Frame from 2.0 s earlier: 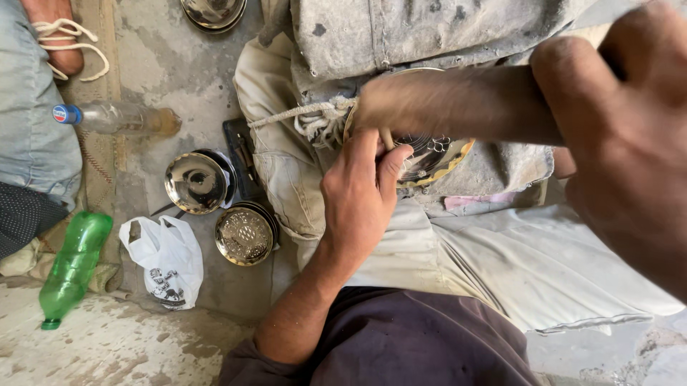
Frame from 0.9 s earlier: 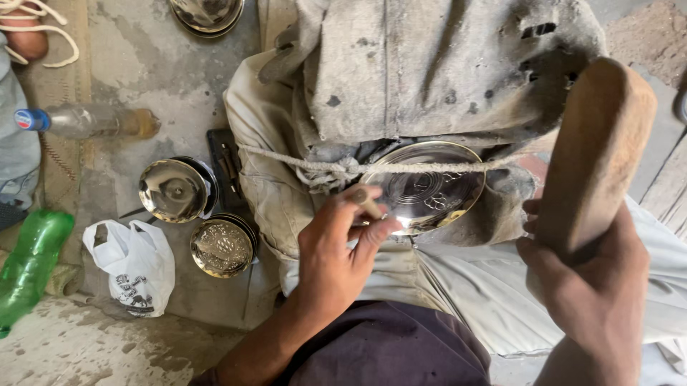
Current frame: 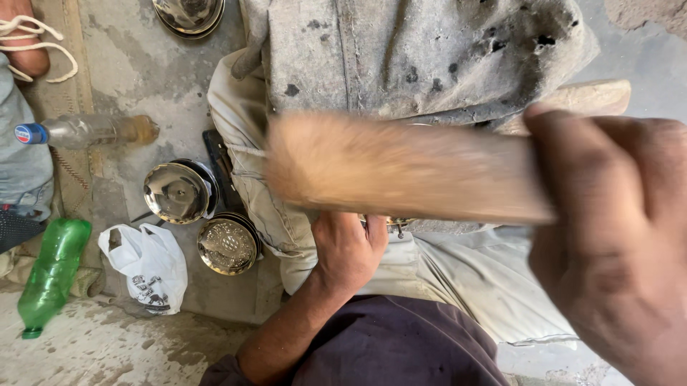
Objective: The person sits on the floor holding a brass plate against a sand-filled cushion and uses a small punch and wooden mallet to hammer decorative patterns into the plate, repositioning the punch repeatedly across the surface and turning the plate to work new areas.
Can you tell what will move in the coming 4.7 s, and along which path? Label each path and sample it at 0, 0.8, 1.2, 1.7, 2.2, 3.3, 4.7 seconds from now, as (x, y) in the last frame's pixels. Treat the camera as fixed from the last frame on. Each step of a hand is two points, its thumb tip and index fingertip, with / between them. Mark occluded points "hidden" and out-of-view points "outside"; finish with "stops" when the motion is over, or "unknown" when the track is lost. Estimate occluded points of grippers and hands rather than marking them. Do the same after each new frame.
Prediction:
wooden mallet: (494, 177) (578, 243) (526, 275) (654, 196) (510, 173) (600, 171) (551, 192)
small metal punch: hidden hidden (470, 194) (412, 166) (375, 180) (424, 170) (413, 163)
left hand: (382, 198)/(367, 186) (427, 188)/(459, 172) (433, 190)/(456, 182) (405, 185)/(409, 153) (391, 185)/(371, 177) (409, 191)/(418, 159) (401, 183)/(408, 155)
right hand: (563, 194)/(539, 116) (552, 267)/(590, 233) (510, 298)/(543, 265) (563, 235)/(626, 216) (561, 190)/(550, 132) (605, 229)/(602, 173) (565, 213)/(595, 166)

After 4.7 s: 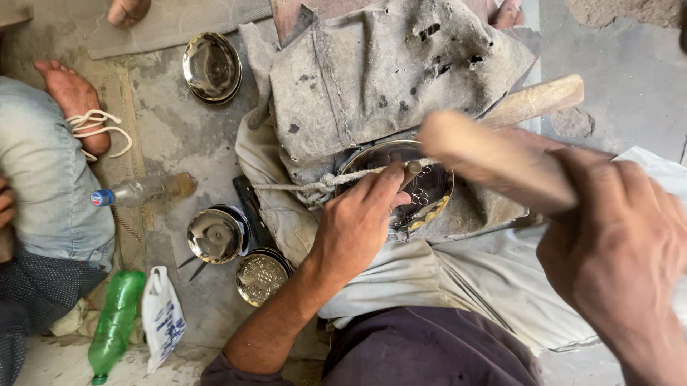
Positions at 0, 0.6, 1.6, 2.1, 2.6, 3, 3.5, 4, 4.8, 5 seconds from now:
wooden mallet: (537, 180) (574, 177) (536, 173) (526, 276) (579, 226) (608, 219) (601, 209) (561, 183) (487, 163) (570, 87)
small metal punch: (409, 175) (382, 181) (404, 176) (453, 213) (331, 202) (367, 209) (457, 173) (441, 168) (389, 192) (411, 171)
left hand: (403, 194)/(403, 169) (388, 191)/(379, 171) (401, 201)/(397, 172) (412, 212)/(436, 202) (350, 205)/(337, 211) (380, 217)/(363, 204) (432, 185)/(448, 158) (423, 182)/(435, 156) (408, 194)/(389, 191) (427, 190)/(405, 163)
right hand: (555, 197)/(567, 150) (542, 176)/(513, 127) (557, 205)/(550, 161) (538, 298)/(549, 260) (541, 268)/(577, 237) (561, 264)/(604, 231) (593, 235)/(620, 198) (605, 199)/(610, 156) (531, 161)/(490, 131) (573, 166)/(553, 138)

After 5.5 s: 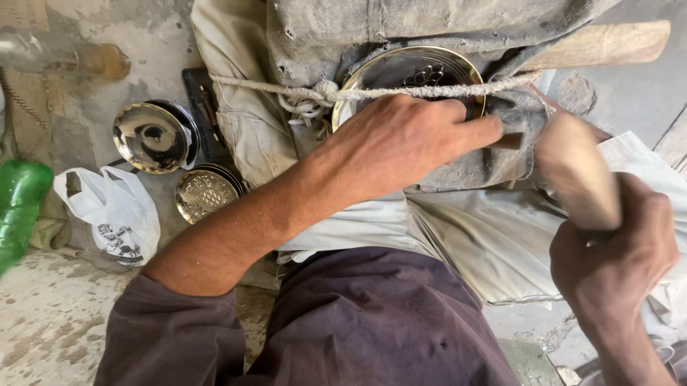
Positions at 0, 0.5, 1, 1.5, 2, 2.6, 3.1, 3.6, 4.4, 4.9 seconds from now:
wooden mallet: (588, 191) (553, 92) (568, 52) (643, 148) outside (546, 70) (582, 140) (589, 59) (617, 128) (647, 134)
small metal punch: (505, 140) (397, 110) (411, 103) (482, 103) (473, 102) (383, 117) (329, 93) (334, 128) (297, 100) (380, 111)
left hand: (460, 131)/(485, 122) (416, 126)/(397, 105) (430, 125)/(410, 114) (441, 129)/(472, 98) (436, 124)/(454, 99) (408, 132)/(384, 134) (345, 115)/(326, 113) (355, 145)/(339, 102) (318, 119)/(299, 94) (407, 123)/(382, 100)
right hand: (588, 212)/(612, 204) (621, 112)/(607, 55) (608, 96)/(602, 56) (633, 172)/(663, 124) (643, 158)/(685, 102) (608, 68)/(585, 16) (564, 187)/(595, 131) (522, 156)/(537, 85) (547, 200)/(565, 144) (578, 189)/(626, 138)

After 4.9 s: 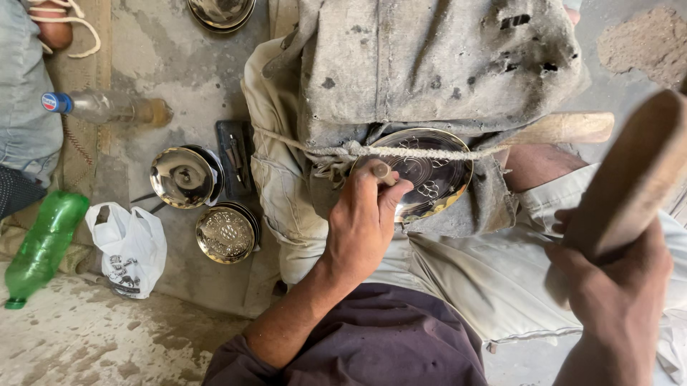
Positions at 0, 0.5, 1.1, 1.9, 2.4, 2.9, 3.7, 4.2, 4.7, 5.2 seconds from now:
wooden mallet: (612, 204) (533, 149) (567, 207) (549, 267) (570, 220) (569, 209) (546, 277) (549, 278) (523, 192) (495, 173)
small metal punch: (384, 175) (377, 175) (434, 173) (418, 174) (417, 170) (435, 185) (464, 209) (420, 174) (415, 172) (376, 180)
left hand: (407, 185)/(386, 166) (402, 182)/(384, 169) (423, 186)/(432, 163) (423, 194)/(430, 160) (408, 186)/(418, 156) (385, 192)/(364, 184) (428, 210)/(451, 199) (407, 189)/(422, 165) (409, 193)/(414, 164) (394, 195)/(378, 184)
right hand: (557, 247)/(596, 205) (561, 184)/(589, 118) (607, 234)/(608, 186) (514, 291)/(553, 268) (565, 232)/(593, 185) (506, 202)/(506, 145) (527, 305)/(537, 273) (515, 300)/(549, 285) (568, 228)/(567, 178) (547, 206)/(541, 156)

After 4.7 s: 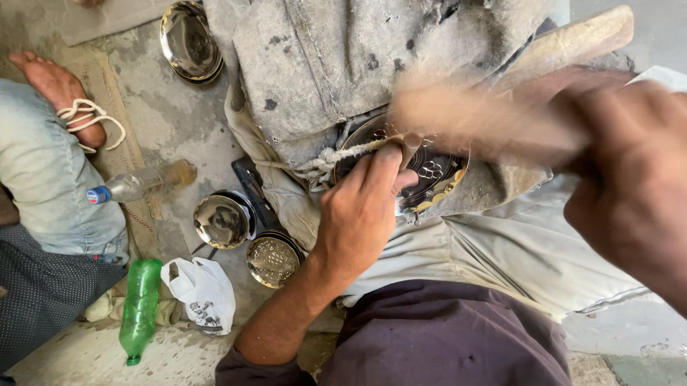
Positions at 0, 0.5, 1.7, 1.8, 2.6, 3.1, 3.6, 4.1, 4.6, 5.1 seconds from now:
wooden mallet: (537, 131) (486, 123) (557, 249) (621, 231) outside outside (628, 180) (554, 111) (546, 82) (664, 156)
small metal punch: (408, 150) (372, 171) (434, 177) (332, 168) (331, 189) (465, 135) (502, 158) (392, 156) (405, 155) (502, 146)
left hand: (411, 173)/(401, 142) (396, 180)/(375, 174) (412, 183)/(421, 168) (362, 180)/(350, 163) (355, 204)/(336, 192) (453, 162)/(461, 125) (452, 158)/(489, 140) (412, 166)/(388, 151) (423, 166)/(401, 146) (460, 156)/(484, 138)
right hand: (609, 155)/(584, 96) (564, 140)/(530, 85) (557, 272)/(578, 234) (575, 266)/(618, 239) (635, 215)/(666, 207) (627, 226)/(680, 200) (611, 207)/(654, 189) (597, 128)/(598, 109) (617, 136)/(613, 120) (641, 200)/(631, 191)

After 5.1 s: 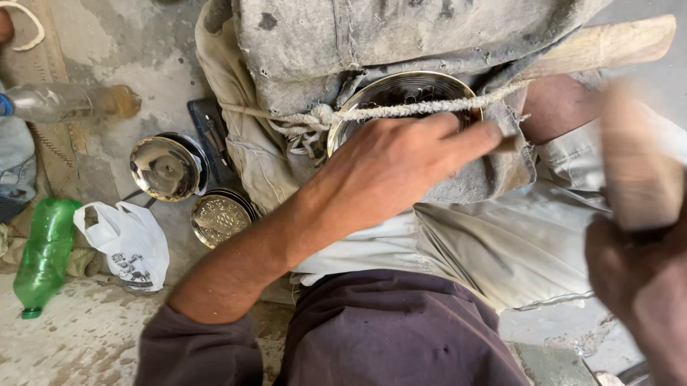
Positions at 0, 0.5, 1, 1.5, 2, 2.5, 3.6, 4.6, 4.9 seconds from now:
wooden mallet: (642, 182) (594, 126) (559, 120) (654, 104) (657, 197) (549, 79) outside (670, 177) (671, 186)
small metal punch: (505, 143) (445, 122) (385, 142) (474, 126) (484, 139) (399, 128) (333, 150) (295, 161) (356, 142)
left hand: (459, 145)/(489, 130) (436, 145)/(434, 119) (408, 153)/(387, 141) (438, 147)/(450, 122) (444, 153)/(466, 135) (421, 147)/(399, 135) (352, 159)/(337, 164) (331, 164)/(302, 151) (393, 149)/(367, 137)
right hand: (609, 220)/(605, 210) (590, 185)/(619, 162) (591, 156)/(615, 130) (597, 184)/(617, 161) (594, 226)/(615, 206) (615, 133)/(583, 66) (633, 277)/(681, 270) (597, 224)/(643, 217) (599, 233)/(643, 224)

